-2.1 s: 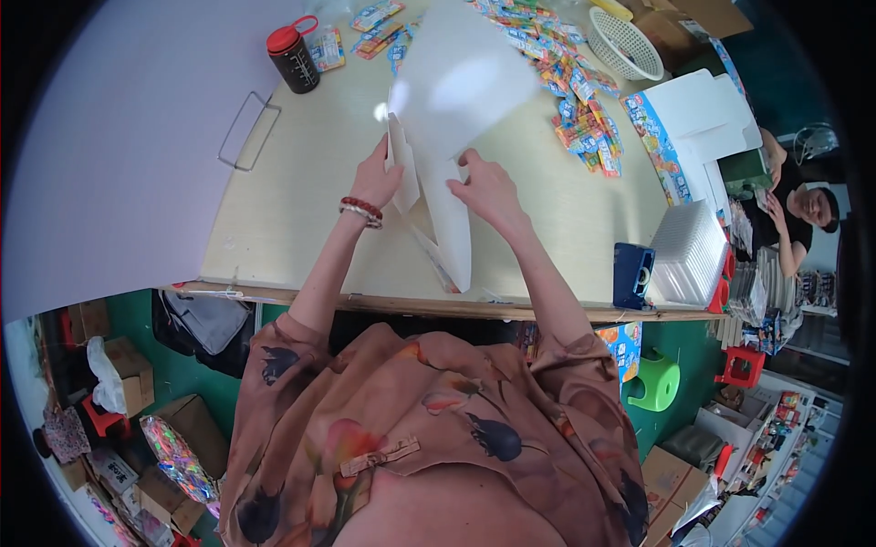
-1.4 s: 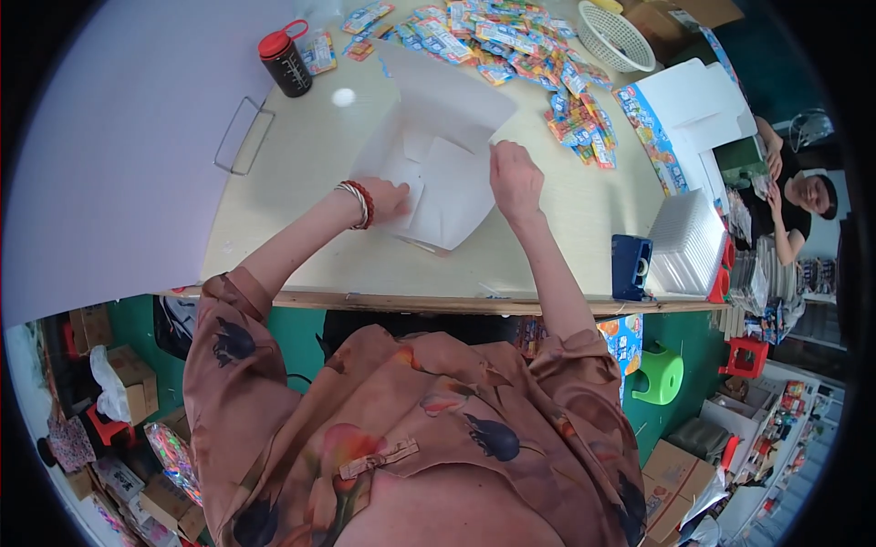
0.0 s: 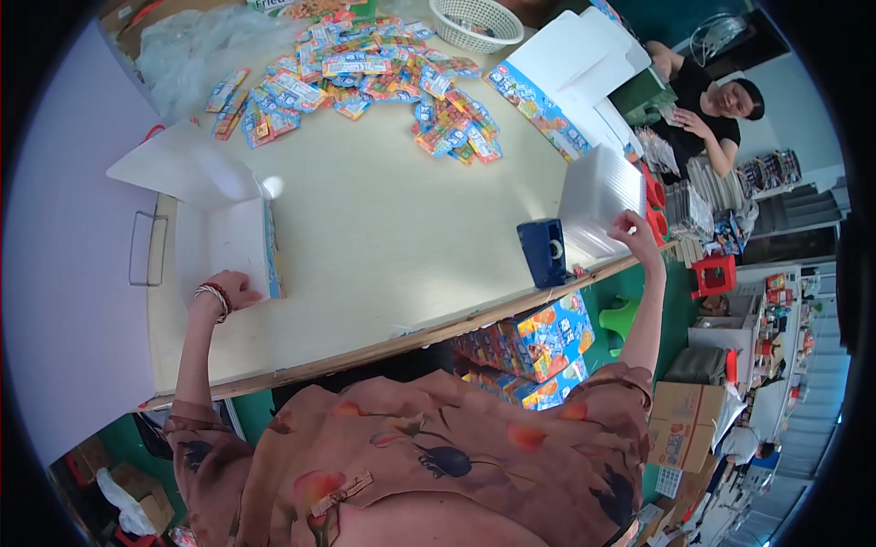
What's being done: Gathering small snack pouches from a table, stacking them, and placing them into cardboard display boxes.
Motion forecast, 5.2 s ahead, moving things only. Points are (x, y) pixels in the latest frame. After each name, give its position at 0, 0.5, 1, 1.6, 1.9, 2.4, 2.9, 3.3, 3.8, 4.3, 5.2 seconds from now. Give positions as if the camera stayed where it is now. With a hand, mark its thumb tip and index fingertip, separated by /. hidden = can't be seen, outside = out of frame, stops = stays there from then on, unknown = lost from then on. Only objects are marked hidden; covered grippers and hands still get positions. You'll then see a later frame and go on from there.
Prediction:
white cardboard display box with blue print: (219, 226) (221, 223) (221, 223) (221, 223) (221, 223) (226, 225) (204, 235) (173, 270) stops
clear plastic tray: (606, 196) (608, 194) (607, 194) (610, 100) (258, 285) (242, 248) (209, 258) (181, 292) hidden hidden hidden
pile of colorful snack pouches: (370, 75) (370, 75) (370, 75) (370, 75) (370, 75) (370, 75) (370, 75) (370, 75) (342, 79) (348, 92) (345, 131)
left hand: (256, 299)/(242, 294) (224, 261)/(219, 254) (224, 250)/(223, 240) (224, 258)/(187, 219) (253, 278)/(199, 241) (228, 236)/(197, 217) (239, 279)/(216, 251) (190, 284)/(165, 276) (252, 108)/(228, 106) (265, 99)/(241, 97) (286, 136)/(265, 117)
right hand: (610, 237)/(617, 226) (616, 229)/(615, 226) (620, 218)/(622, 216) (617, 147)/(613, 130) (315, 270)/(315, 265) (375, 218)/(370, 196) (314, 330)/(290, 331) (289, 501)/(249, 477) (385, 44)/(391, 35) (374, 44)/(385, 27) (345, 51)/(354, 50)

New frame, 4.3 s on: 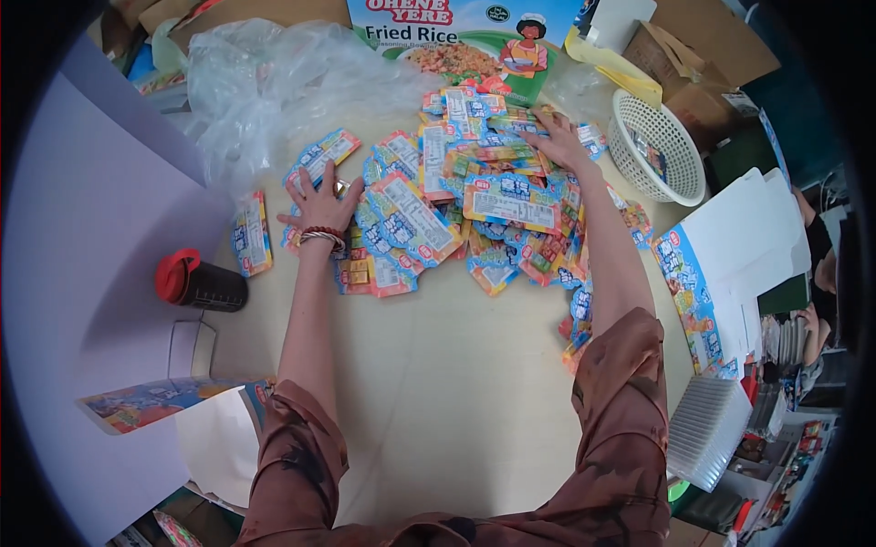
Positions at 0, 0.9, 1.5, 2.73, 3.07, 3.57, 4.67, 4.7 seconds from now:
pile of colorful snack pouches: (472, 198) (471, 300) (472, 310) (466, 373) (476, 357) (445, 419) (433, 439) (433, 439)
left hand: (361, 188)/(328, 169) (386, 314)/(358, 276) (438, 257)/(418, 220) (430, 276)/(431, 250) (436, 429)/(425, 380) (434, 508)/(448, 483) (428, 475)/(396, 439) (430, 474)/(401, 440)
right hand: (519, 138)/(533, 112) (490, 165)/(501, 161) (480, 190)/(491, 166) (527, 302)/(543, 277) (655, 333)/(674, 321) (579, 411)/(610, 388) (486, 481)/(533, 452) (489, 480)/(529, 453)

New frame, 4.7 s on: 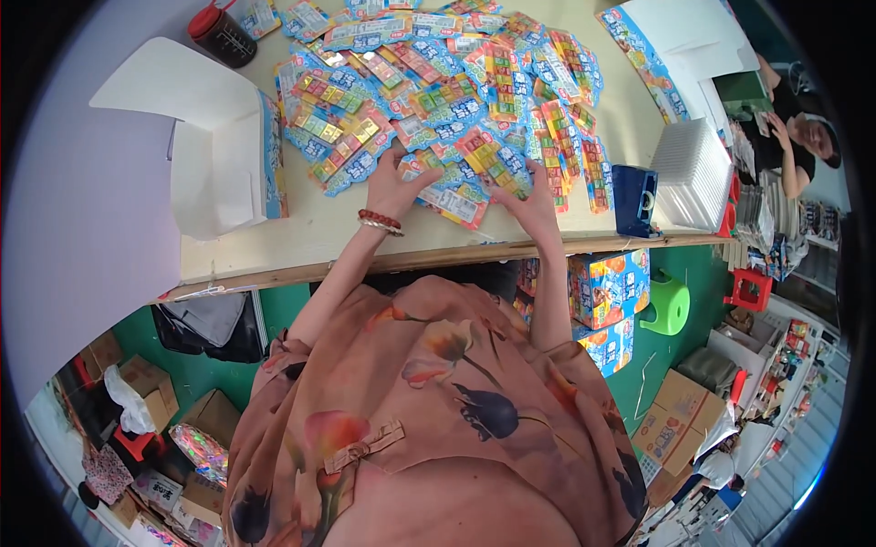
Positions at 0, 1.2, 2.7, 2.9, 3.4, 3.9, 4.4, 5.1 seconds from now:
thick stack of colorful snack pouches: (472, 178) (436, 197) (382, 212) (389, 210) (363, 197) (370, 216) (345, 213) (358, 183)
colorful snack pouch: hidden hidden (329, 93) (329, 93) (352, 110) hidden hidden hidden
left hand: (434, 176)/(401, 154) (444, 256)/(435, 212) (359, 230)/(334, 184) (361, 221)/(359, 194) (353, 215)/(338, 194) (361, 237)/(345, 210) (343, 250)/(331, 224) (354, 218)/(339, 203)
right hand: (494, 188)/(528, 163) (446, 210)/(447, 194) (350, 184)/(357, 182) (342, 113)/(362, 86) (392, 117)/(393, 97) (346, 157)/(349, 135) (373, 167)/(372, 149) (361, 191)/(365, 175)

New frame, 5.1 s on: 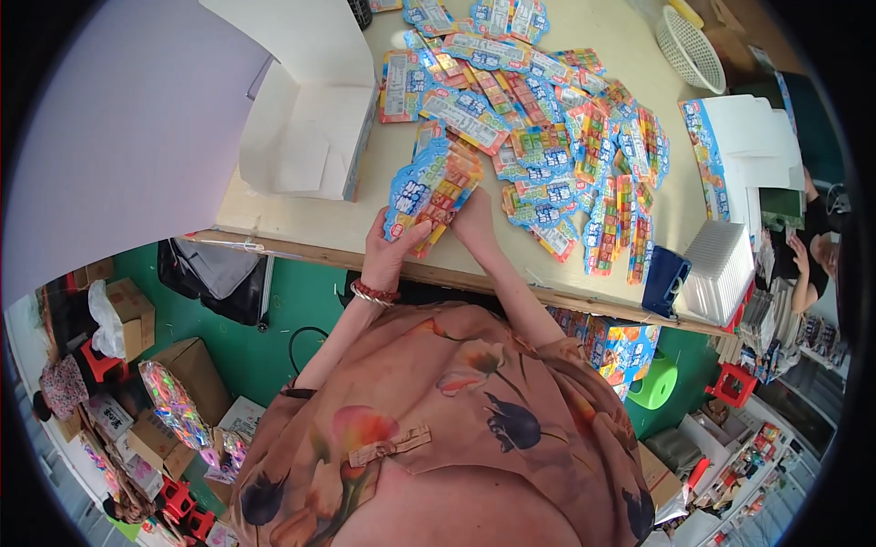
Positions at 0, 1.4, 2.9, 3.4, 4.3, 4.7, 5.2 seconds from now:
thick stack of colorful snack pouches: (434, 191) (431, 211) (442, 218) (448, 207) (454, 213) (453, 223) (464, 225)
colorful snack pouch: hidden hidden hidden hidden (530, 144) (529, 162) (509, 180)
left hand: (425, 224)/(410, 204) (414, 228)/(392, 195) (424, 238)/(412, 197) (434, 231)/(420, 169) (431, 241)/(437, 181) (430, 247)/(438, 195) (438, 247)/(442, 171)
right hand: (432, 199)/(440, 185) (438, 123)/(446, 83) (441, 157)/(427, 153) (482, 62)/(488, 36) (536, 161)/(542, 139) (531, 207)/(527, 196) (525, 188)/(534, 179)

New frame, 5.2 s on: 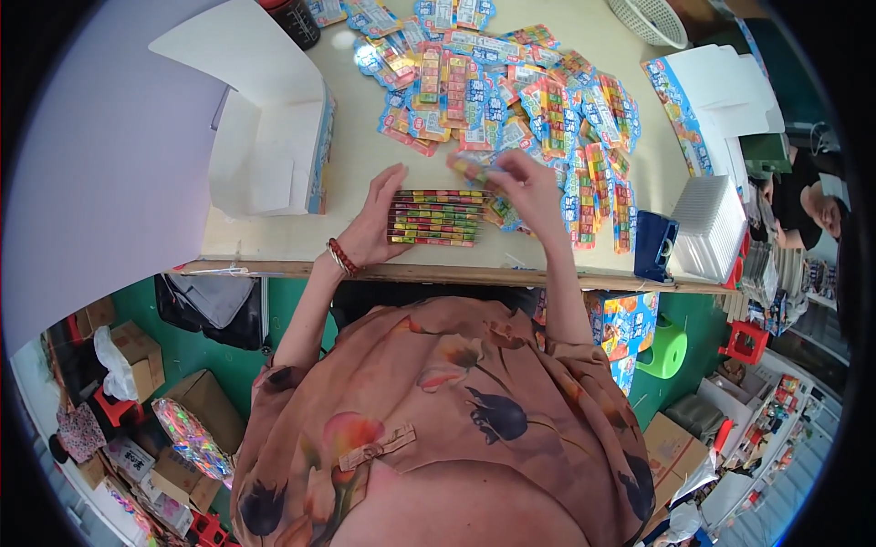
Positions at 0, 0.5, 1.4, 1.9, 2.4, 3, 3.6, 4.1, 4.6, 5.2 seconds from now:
white cardboard display box with blue print: (268, 129) (268, 129) (268, 129) (268, 129) (268, 129) (268, 129) (268, 129) (268, 129) (299, 127) (315, 131)
thick stack of colorful snack pouches: (437, 219) (436, 210) (423, 221) (419, 208) (417, 210) (420, 210) (417, 207) (331, 227) (295, 171) (343, 170)
left hand: (415, 245)/(406, 170) (413, 243)/(407, 173) (411, 259)/(369, 173) (412, 245)/(356, 157) (406, 249)/(361, 164) (406, 252)/(361, 164) (406, 245)/(377, 170) (324, 274)/(265, 203) (284, 211)/(249, 141) (337, 215)/(296, 146)
right hand: (493, 173)/(501, 163) (514, 134)/(474, 108) (466, 166)/(441, 157) (482, 197)/(471, 154) (478, 191)/(462, 162) (465, 189)/(459, 167) (464, 186)/(460, 165) (401, 144)/(399, 119) (370, 129)/(365, 84) (373, 146)/(379, 110)

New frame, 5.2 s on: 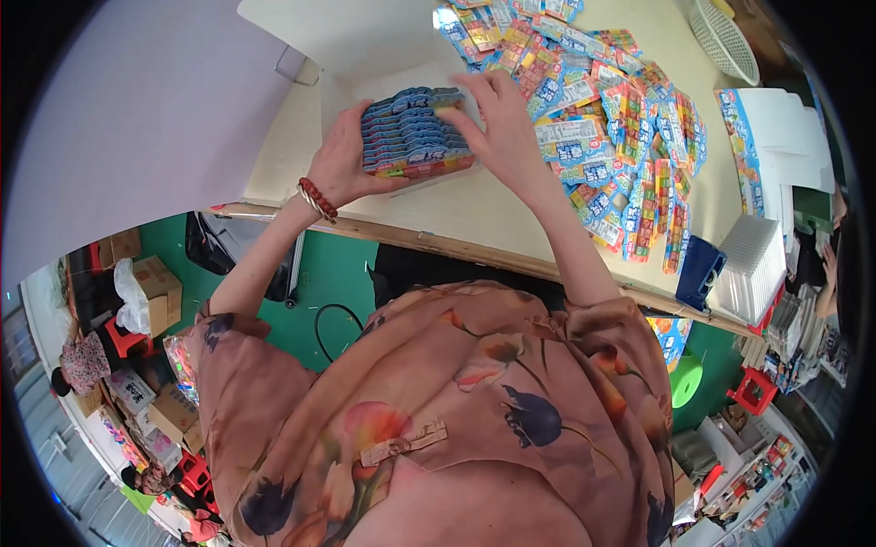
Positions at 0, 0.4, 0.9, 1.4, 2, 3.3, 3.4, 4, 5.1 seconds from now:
thick stack of colorful snack pouches: (415, 134) (413, 139) (415, 149) (409, 147) (430, 153) (409, 153) stops
thin stack of colorful snack pouches: hidden hidden hidden hidden (655, 221) (635, 223) (636, 224) (600, 265) (539, 245)
colorful snack pouch: hidden hidden hidden hidden hidden (557, 201) (557, 201) (579, 208) hidden
left hand: (400, 179)/(367, 101) (402, 192)/(367, 102) (393, 190)/(383, 120) (395, 187)/(398, 102) (410, 205)/(414, 107) (621, 226)/(612, 192) (620, 224)/(612, 192) (568, 197)/(573, 190) (506, 241)/(525, 221)
right hand: (453, 115)/(464, 80) (465, 154)/(456, 152) (459, 161)/(460, 162) (453, 168)/(449, 171) (575, 149)/(580, 131) (615, 244)/(646, 237) (616, 244)/(640, 237) (611, 263)/(614, 261) (605, 247)/(602, 229)

